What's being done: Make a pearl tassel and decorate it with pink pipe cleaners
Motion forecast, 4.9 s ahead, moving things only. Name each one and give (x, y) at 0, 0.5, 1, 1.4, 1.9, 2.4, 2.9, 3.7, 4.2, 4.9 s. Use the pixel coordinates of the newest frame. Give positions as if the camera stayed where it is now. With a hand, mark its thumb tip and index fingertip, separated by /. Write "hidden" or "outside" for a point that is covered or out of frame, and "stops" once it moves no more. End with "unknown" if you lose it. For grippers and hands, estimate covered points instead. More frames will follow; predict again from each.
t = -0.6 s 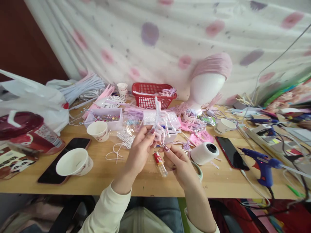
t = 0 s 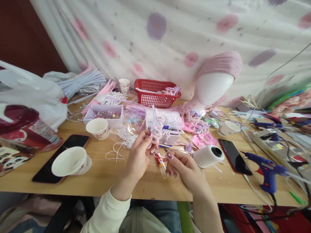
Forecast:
pink and lilac pipe cleaner ornament: (156, 129) (159, 127) (159, 130) (167, 137) (166, 142) (165, 142) (164, 134) (159, 142) (154, 141) (152, 155)
pearl tassel strand: (168, 166) (171, 168) (173, 170) (172, 170) (174, 170) (169, 168) (168, 171) hidden hidden hidden
left hand: (160, 134)/(155, 141) (162, 134)/(158, 140) (161, 136)/(155, 145) (165, 141)/(163, 147) (165, 145)/(165, 148) (161, 147)/(165, 147) (163, 143)/(164, 144) (136, 135)/(140, 144) (151, 162)/(153, 163) (148, 162)/(147, 173)
right hand: (166, 153)/(165, 163) (168, 154)/(166, 163) (174, 150)/(170, 155) (171, 153)/(166, 155) (170, 159)/(166, 159) (169, 159)/(163, 157) (166, 152)/(163, 156) (163, 150)/(162, 156) (158, 157)/(156, 161) (159, 160)/(161, 171)

